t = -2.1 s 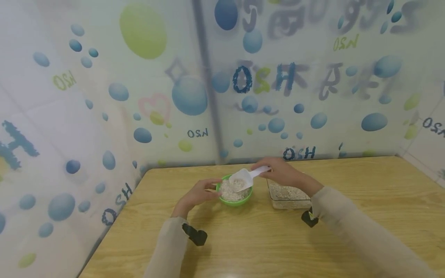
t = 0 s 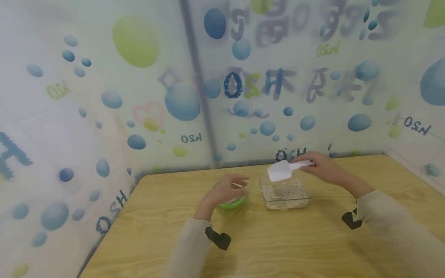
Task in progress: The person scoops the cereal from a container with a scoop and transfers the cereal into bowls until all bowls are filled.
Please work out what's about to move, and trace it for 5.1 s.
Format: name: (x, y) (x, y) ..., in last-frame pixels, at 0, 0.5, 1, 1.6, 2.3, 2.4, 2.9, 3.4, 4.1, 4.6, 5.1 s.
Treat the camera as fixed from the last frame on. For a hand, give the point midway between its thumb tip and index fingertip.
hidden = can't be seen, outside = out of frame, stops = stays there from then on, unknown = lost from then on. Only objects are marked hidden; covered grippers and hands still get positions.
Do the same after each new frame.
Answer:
white plastic scoop: (284, 169) (302, 174) (300, 176) (289, 181) (278, 184) (278, 184) (283, 181) (286, 176) (262, 170) (247, 170) (239, 173)
left hand: (246, 184) (262, 190) (263, 190) (263, 190) (263, 190) (263, 190) (263, 191) (249, 183) (220, 179) (210, 185) (212, 188)
right hand: (292, 165) (306, 168) (301, 169) (293, 173) (284, 179) (285, 179) (292, 178) (295, 173) (273, 167) (256, 166) (246, 168)

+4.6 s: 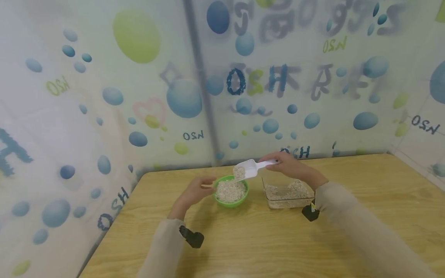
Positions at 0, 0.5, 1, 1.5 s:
right hand: (259, 164) (249, 167) (251, 166) (257, 164)

